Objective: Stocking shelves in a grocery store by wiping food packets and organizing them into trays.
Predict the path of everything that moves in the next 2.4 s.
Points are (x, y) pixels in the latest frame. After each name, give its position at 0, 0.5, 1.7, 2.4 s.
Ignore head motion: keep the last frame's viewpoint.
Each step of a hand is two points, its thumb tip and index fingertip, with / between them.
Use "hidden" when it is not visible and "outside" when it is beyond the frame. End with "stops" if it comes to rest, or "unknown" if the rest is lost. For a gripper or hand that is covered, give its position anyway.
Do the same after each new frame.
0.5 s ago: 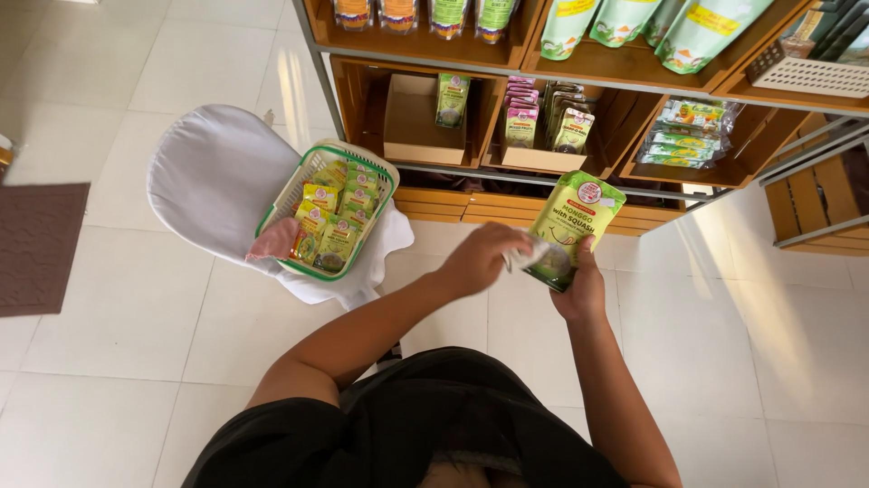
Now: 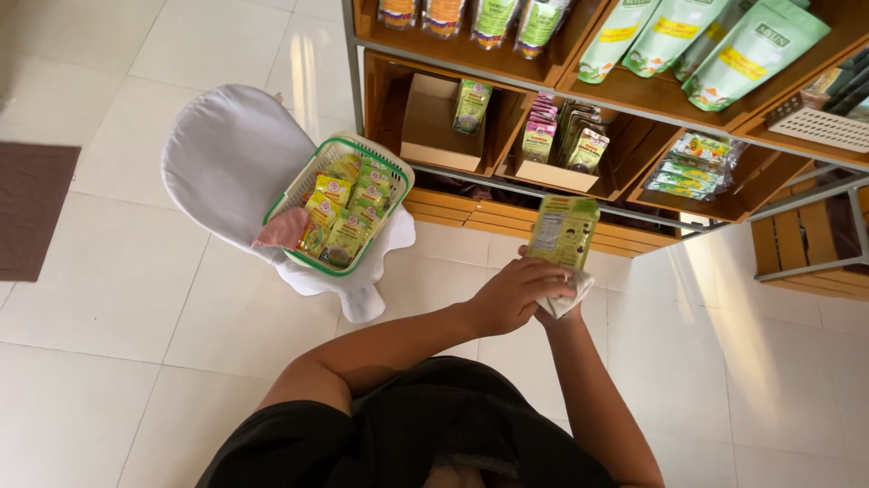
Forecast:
green soup packet: (559, 249) (504, 254) (493, 188) (455, 131)
white wiping cloth: (568, 294) (495, 207) (446, 228) hidden
left hand: (545, 290)/(573, 288) (476, 211)/(500, 191) (442, 213)/(443, 199) (434, 146)/(436, 138)
right hand: (585, 249)/(563, 240) (539, 242)/(519, 236) (503, 192)/(503, 186) (462, 136)/(464, 138)

